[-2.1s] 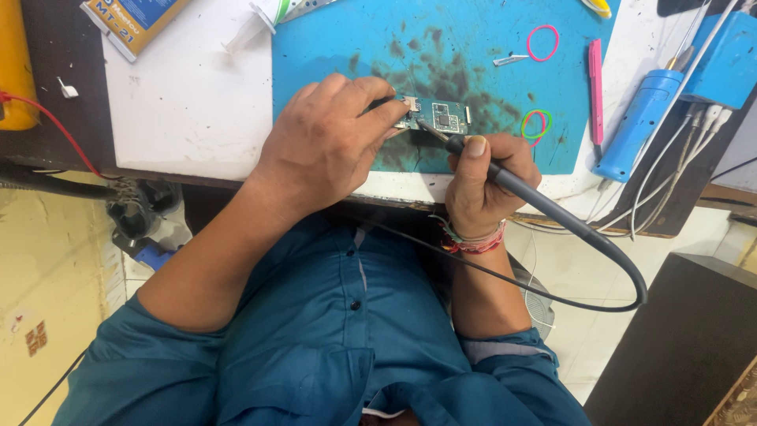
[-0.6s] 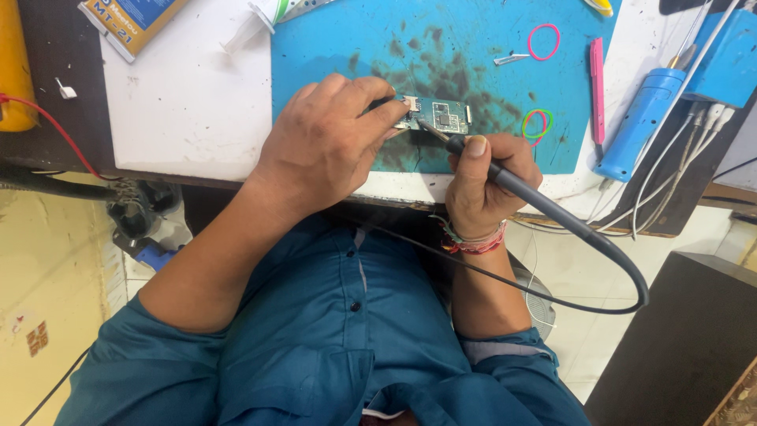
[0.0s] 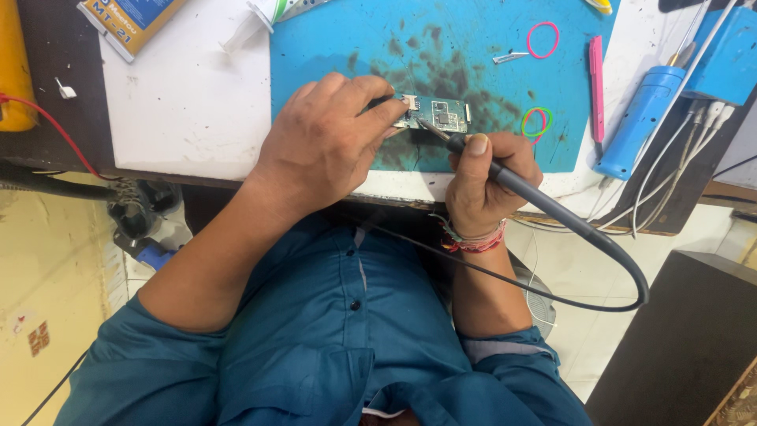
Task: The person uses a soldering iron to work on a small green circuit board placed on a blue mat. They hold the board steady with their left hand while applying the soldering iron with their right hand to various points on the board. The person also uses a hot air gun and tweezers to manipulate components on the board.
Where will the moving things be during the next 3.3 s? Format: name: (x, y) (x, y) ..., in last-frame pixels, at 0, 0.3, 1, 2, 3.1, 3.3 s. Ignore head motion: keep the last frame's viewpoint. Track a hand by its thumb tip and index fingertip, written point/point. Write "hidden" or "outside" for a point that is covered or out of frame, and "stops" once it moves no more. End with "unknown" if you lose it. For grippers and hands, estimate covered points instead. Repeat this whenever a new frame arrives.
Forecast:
soldering iron: (509, 180) (506, 178) (496, 164) (452, 203) stops
left hand: (385, 128)/(402, 102) (385, 129)/(403, 103) (389, 133)/(399, 105) (388, 138)/(391, 117) stops
right hand: (482, 137)/(477, 146) (481, 138)/(477, 145) (484, 136)/(489, 130) (433, 168)/(445, 167) stops

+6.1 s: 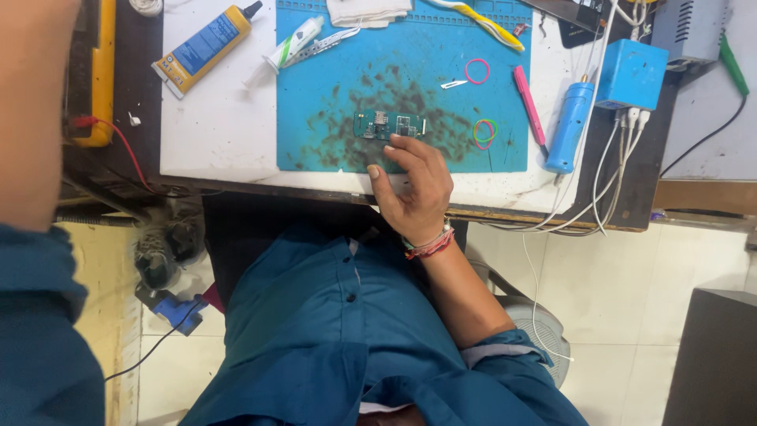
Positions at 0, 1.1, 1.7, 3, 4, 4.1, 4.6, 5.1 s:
small green circuit board: (389, 125) (389, 125) (389, 125) (389, 125) (362, 107) (362, 105) (363, 108) (365, 112)
black and yellow hot air gun: hidden hidden (363, 149) (268, 163) (265, 145) (269, 148) stops
metal tweezers: (323, 45) (323, 45) (323, 45) (503, 128) (406, 127) stops
left hand: outside (70, 103)/(23, 53) (344, 254)/(322, 213) (285, 136)/(274, 152) (280, 110)/(278, 129) (285, 117)/(283, 134) (290, 116)/(290, 135) (295, 122)/(296, 138)
right hand: (375, 163)/(389, 148) (375, 175)/(385, 160) (348, 171)/(331, 133) (469, 125)/(477, 114) (380, 142)/(393, 115) stops

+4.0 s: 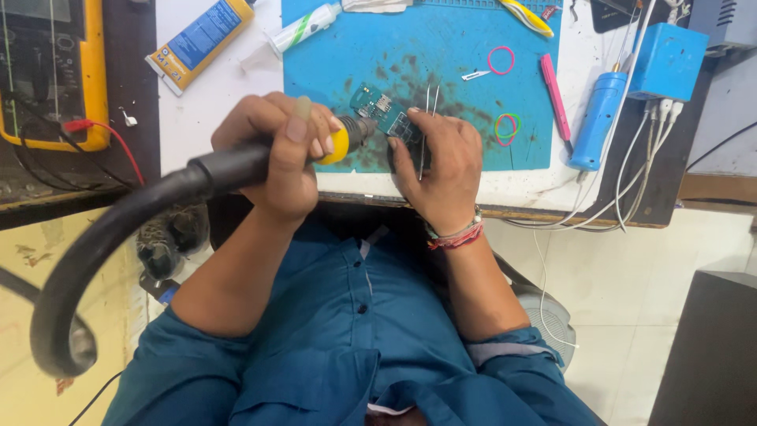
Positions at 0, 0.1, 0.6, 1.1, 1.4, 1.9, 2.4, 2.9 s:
black and yellow hot air gun: (282, 155) (286, 158) (290, 156) (291, 160) (295, 162) (298, 163) (297, 169) (299, 177)
metal tweezers: (427, 128) (428, 126) (426, 125) (427, 127) (438, 140) (431, 151) (431, 152) (420, 154)
left hand: (297, 118)/(294, 137) (302, 125)/(300, 143) (308, 123)/(307, 142) (313, 129)/(313, 145) (314, 132)/(315, 148) (317, 137)/(315, 153) (315, 145)/(309, 161) (305, 156)/(298, 169)
right hand: (397, 141)/(413, 114) (396, 140)/(412, 114) (394, 142)/(410, 114) (397, 143)/(414, 114) (420, 138)/(429, 115) (412, 142)/(421, 120) (415, 147)/(424, 131) (408, 146)/(414, 140)

